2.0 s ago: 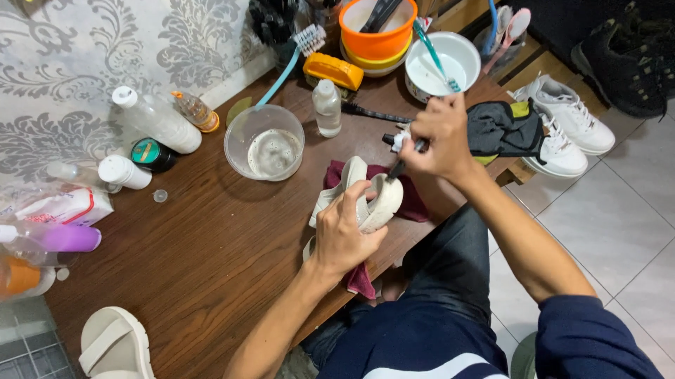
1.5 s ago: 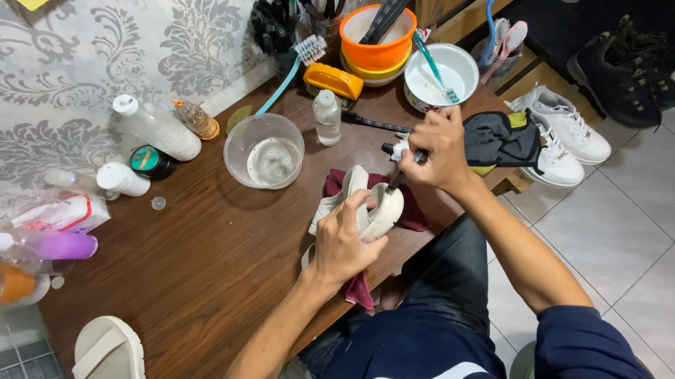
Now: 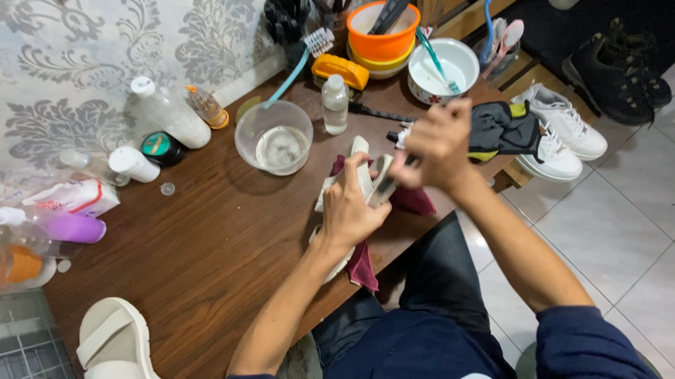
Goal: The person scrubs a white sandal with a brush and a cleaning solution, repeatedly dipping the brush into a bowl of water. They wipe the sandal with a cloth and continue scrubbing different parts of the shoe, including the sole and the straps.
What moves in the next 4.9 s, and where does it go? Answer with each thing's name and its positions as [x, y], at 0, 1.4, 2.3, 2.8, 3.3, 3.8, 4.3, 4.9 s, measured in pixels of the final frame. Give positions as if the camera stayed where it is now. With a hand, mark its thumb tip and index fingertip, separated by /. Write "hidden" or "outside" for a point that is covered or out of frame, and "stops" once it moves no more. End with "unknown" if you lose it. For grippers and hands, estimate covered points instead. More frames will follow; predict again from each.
white strapped sandal: [351, 200] [348, 187] [350, 185] [356, 186] [333, 172] [363, 180] [350, 176] [354, 185]
black-handled scrub brush: [399, 174] [417, 147] [400, 177] [404, 180] [402, 170] [431, 153] [542, 171] [427, 212]
maroon cloth: [388, 211] [388, 211] [388, 211] [388, 211] [388, 211] [383, 148] [427, 152] [387, 153]
left hand: [383, 205]/[368, 158] [372, 194]/[351, 150] [368, 197]/[363, 160] [370, 200]/[368, 165] [355, 189]/[341, 159] [381, 201]/[367, 172] [375, 194]/[359, 170] [385, 204]/[364, 178]
right hand: [399, 153]/[417, 154] [418, 130]/[436, 139] [401, 159]/[417, 167] [402, 162]/[418, 168] [379, 188]/[406, 154] [406, 153]/[399, 151] [459, 159]/[446, 148] [388, 195]/[384, 173]

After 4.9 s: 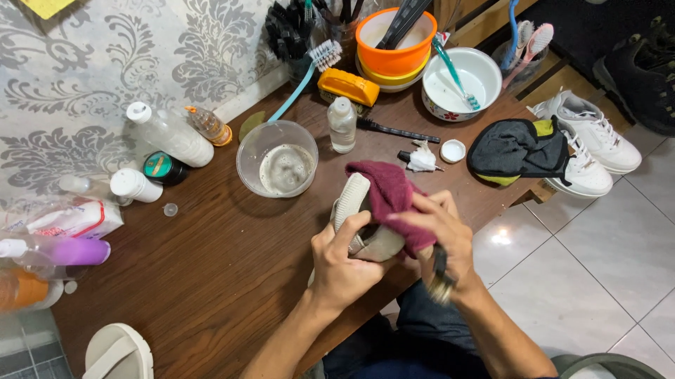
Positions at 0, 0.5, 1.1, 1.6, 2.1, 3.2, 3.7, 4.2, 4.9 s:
white strapped sandal: [359, 226] [341, 212] [343, 216] [343, 215] [349, 217] [367, 256] [363, 249] [355, 246] [364, 246]
black-handled scrub brush: [439, 265] [621, 274] [391, 297] [378, 288] [392, 283] [317, 169] [311, 166] [299, 155] [421, 201]
maroon cloth: [395, 200] [502, 243] [391, 218] [394, 215] [400, 215] [416, 242] stops
left hand: [393, 246]/[370, 221] [370, 227]/[342, 210] [383, 227]/[363, 198] [372, 220]/[365, 195] [376, 223]/[363, 191] [402, 238]/[389, 199] [390, 245]/[369, 232] [372, 244]/[356, 222] [383, 259]/[382, 192]
right hand: [396, 243]/[392, 217] [593, 244]/[578, 208] [371, 253]/[366, 248] [373, 242]/[366, 230] [383, 237]/[375, 230] [337, 179]/[318, 155] [322, 162]/[327, 156] [308, 152]/[309, 147] [414, 180]/[439, 189]

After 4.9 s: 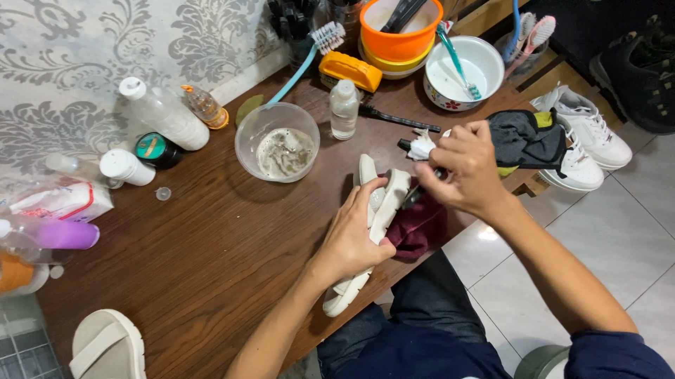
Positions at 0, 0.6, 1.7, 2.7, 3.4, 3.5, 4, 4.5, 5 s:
black-handled scrub brush: [424, 187] [395, 203] [406, 191] [405, 211] [409, 205] [409, 198] stops
right hand: [418, 166]/[442, 176] [393, 188]/[410, 190] [418, 164]/[428, 177] [413, 188]/[425, 199] [420, 182]/[429, 196] [426, 174]/[434, 188] [424, 176]/[432, 190] [420, 177]/[431, 189] [409, 175]/[424, 189]

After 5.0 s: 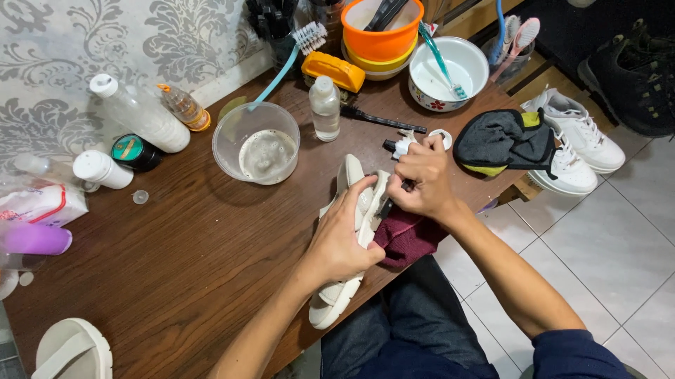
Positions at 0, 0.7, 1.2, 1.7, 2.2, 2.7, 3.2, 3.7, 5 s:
black-handled scrub brush: [395, 198] [406, 163] [404, 178] [396, 199] [389, 208] [393, 203] [393, 190] [399, 181] [401, 186]
right hand: [393, 175]/[409, 189] [417, 144]/[429, 155] [417, 157]/[427, 169] [407, 173]/[419, 186] [397, 183]/[409, 195] [398, 178]/[410, 189] [400, 168]/[408, 179] [406, 159]/[415, 171] [415, 161]/[424, 176]

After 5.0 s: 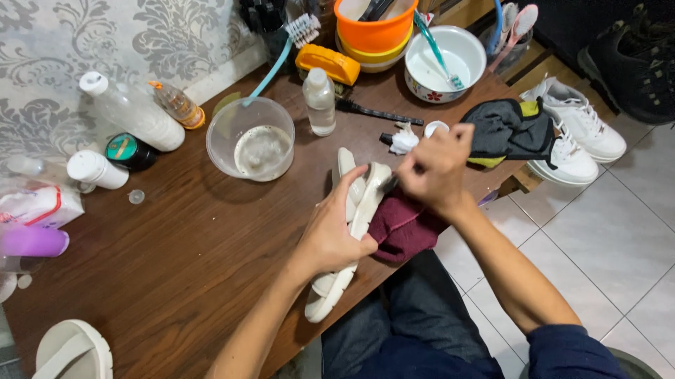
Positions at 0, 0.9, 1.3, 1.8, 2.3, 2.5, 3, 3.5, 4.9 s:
black-handled scrub brush: [399, 179] [393, 187] [404, 163] [406, 165] [404, 172] [392, 202] [391, 212] [435, 147] [475, 201]
maroon cloth: [405, 225] [405, 225] [405, 225] [405, 225] [405, 225] [405, 225] [405, 225] [405, 225] [417, 202]
right hand: [412, 154]/[422, 168] [393, 165]/[406, 176] [408, 138]/[423, 148] [410, 142]/[427, 155] [410, 151]/[418, 161] [394, 178]/[405, 188] [399, 185]/[412, 197] [439, 131]/[446, 156] [437, 199]/[437, 180]

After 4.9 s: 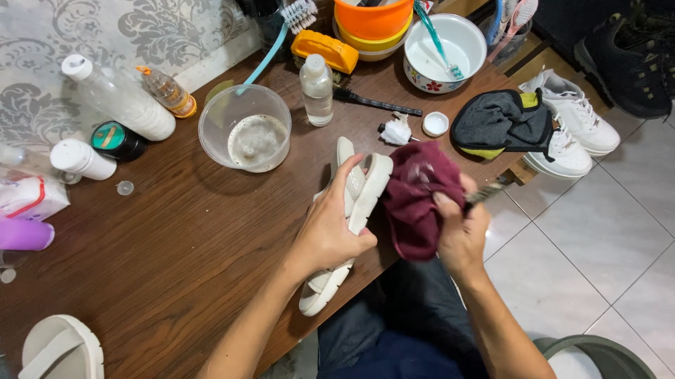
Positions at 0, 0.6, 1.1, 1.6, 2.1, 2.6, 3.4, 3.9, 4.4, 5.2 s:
white strapped sandal: [343, 224] [322, 220] [351, 222] [345, 231] [345, 234] [349, 210] [364, 191] stops
black-handled scrub brush: [477, 196] [434, 184] [421, 140] [272, 131] [285, 146] [308, 105] [387, 200] [394, 176] [386, 193] [397, 210]
maroon cloth: [420, 197] [395, 195] [388, 218] stops
left hand: [366, 238]/[360, 155] [346, 235]/[326, 144] [374, 234]/[348, 149] [372, 236]/[361, 199] [370, 236]/[351, 205] [372, 247]/[336, 180] [365, 252]/[356, 217] [366, 252]/[359, 214] stops
right hand: [439, 193]/[438, 174] [420, 196]/[420, 187] [430, 150]/[420, 134] [290, 123]/[284, 126] [294, 139]/[296, 139] [329, 107]/[313, 98] [391, 172]/[412, 178] [414, 155]/[430, 167] [405, 168]/[419, 182] [408, 185]/[420, 205]

